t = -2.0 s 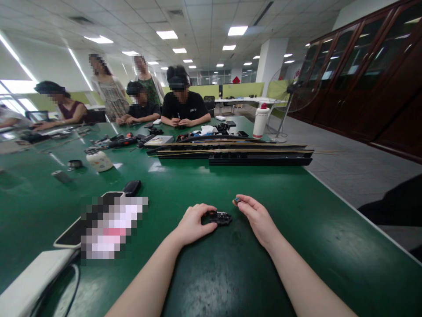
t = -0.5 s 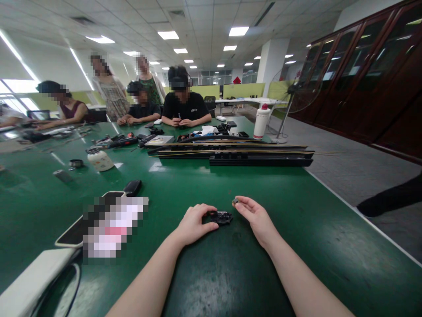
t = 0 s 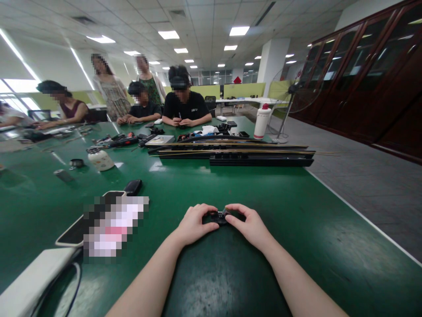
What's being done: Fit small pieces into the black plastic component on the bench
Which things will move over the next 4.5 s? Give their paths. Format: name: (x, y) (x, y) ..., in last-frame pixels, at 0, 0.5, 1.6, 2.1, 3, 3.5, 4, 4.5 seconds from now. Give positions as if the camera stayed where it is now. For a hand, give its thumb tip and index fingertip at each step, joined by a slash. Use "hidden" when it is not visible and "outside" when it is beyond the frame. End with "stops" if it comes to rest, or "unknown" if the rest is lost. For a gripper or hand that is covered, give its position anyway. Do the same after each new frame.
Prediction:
left hand: (218, 226)/(218, 212) (218, 226)/(218, 211) (216, 221)/(218, 211) (216, 220)/(218, 210) (215, 217)/(218, 211) (216, 223)/(217, 208) (217, 223)/(217, 209) (211, 220)/(210, 208)
right hand: (227, 216)/(225, 208) (225, 226)/(220, 217) (227, 225)/(221, 211) (226, 225)/(221, 213) stops

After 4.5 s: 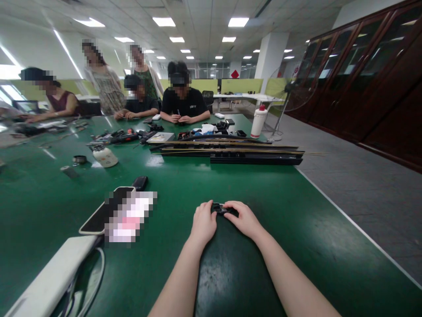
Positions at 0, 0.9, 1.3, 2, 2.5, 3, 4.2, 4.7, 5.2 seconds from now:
small metal clip: (222, 207) (224, 208) (225, 207) (234, 201) (240, 195) (241, 195) (223, 207) stops
right hand: (226, 214)/(222, 207) (227, 216)/(224, 210) (228, 212)/(226, 206) (235, 203)/(235, 199) (242, 198)/(240, 193) (244, 197)/(242, 192) (226, 214)/(222, 208) (228, 214)/(221, 208) (229, 216)/(223, 205)

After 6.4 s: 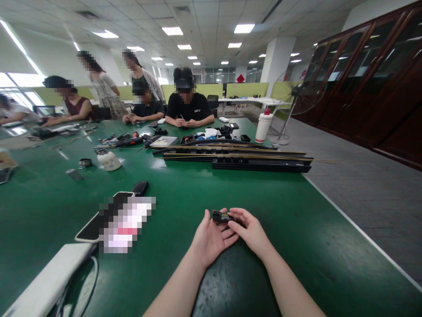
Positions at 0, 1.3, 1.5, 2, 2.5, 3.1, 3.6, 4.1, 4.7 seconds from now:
small metal clip: (225, 216) (224, 219) (224, 219) (226, 217) (226, 218) (226, 217) (233, 212) (236, 211) (238, 210)
right hand: (229, 223)/(230, 211) (226, 229)/(222, 220) (226, 228)/(222, 219) (227, 225)/(223, 218) (227, 226)/(223, 218) (228, 222)/(226, 215) (234, 215)/(234, 209) (239, 212)/(238, 207) (241, 210)/(240, 207)

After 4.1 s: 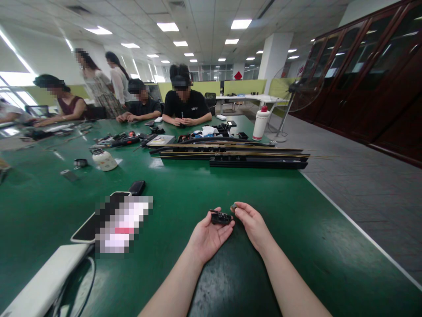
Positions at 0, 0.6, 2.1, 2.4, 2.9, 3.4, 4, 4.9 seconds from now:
small metal clip: (233, 208) (235, 207) (235, 206) (231, 208) (222, 216) stops
right hand: (236, 209)/(235, 204) (238, 207)/(237, 204) (237, 208)/(235, 203) (233, 211)/(231, 205) (223, 225)/(219, 218) (225, 224)/(218, 218) (225, 226)/(220, 211) (224, 221)/(220, 212)

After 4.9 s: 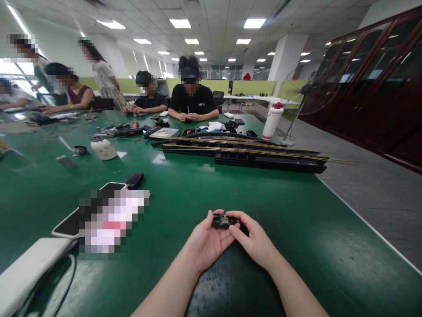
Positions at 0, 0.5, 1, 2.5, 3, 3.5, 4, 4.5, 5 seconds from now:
small metal clip: (225, 219) (224, 219) (225, 218) (227, 221) (227, 221) (227, 221) (229, 219) (238, 214) (244, 209)
right hand: (230, 227)/(225, 215) (230, 226)/(226, 215) (230, 226)/(226, 215) (230, 231)/(225, 218) (230, 232)/(224, 222) (230, 233)/(224, 225) (229, 227)/(226, 219) (239, 216)/(238, 211) (247, 210)/(246, 205)

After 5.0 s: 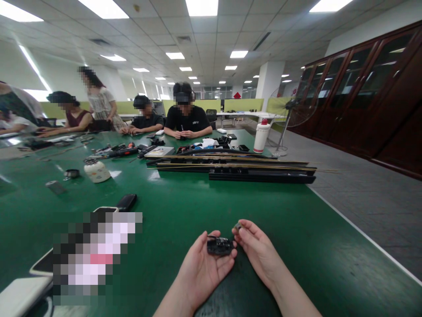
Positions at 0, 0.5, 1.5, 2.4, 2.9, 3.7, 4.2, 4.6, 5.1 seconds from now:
black plastic component: (220, 247) (219, 246) (219, 246) (219, 247) (220, 246) (220, 248) (220, 249) (220, 244) (223, 237)
small metal clip: (238, 227) (243, 224) (245, 222) (243, 223) (242, 223) (221, 243) (222, 244) (222, 241) (224, 235)
left hand: (211, 232)/(222, 235) (209, 230)/(222, 236) (209, 231)/(222, 236) (209, 232)/(221, 235) (209, 232)/(221, 236) (209, 232)/(218, 236) (209, 232)/(220, 236) (209, 229)/(220, 234) (220, 241)/(216, 226)
right hand: (241, 229)/(240, 223) (248, 224)/(245, 221) (251, 222)/(246, 220) (249, 222)/(245, 219) (246, 224)/(243, 220) (224, 255)/(218, 248) (226, 259)/(218, 249) (225, 250)/(221, 235) (228, 242)/(227, 228)

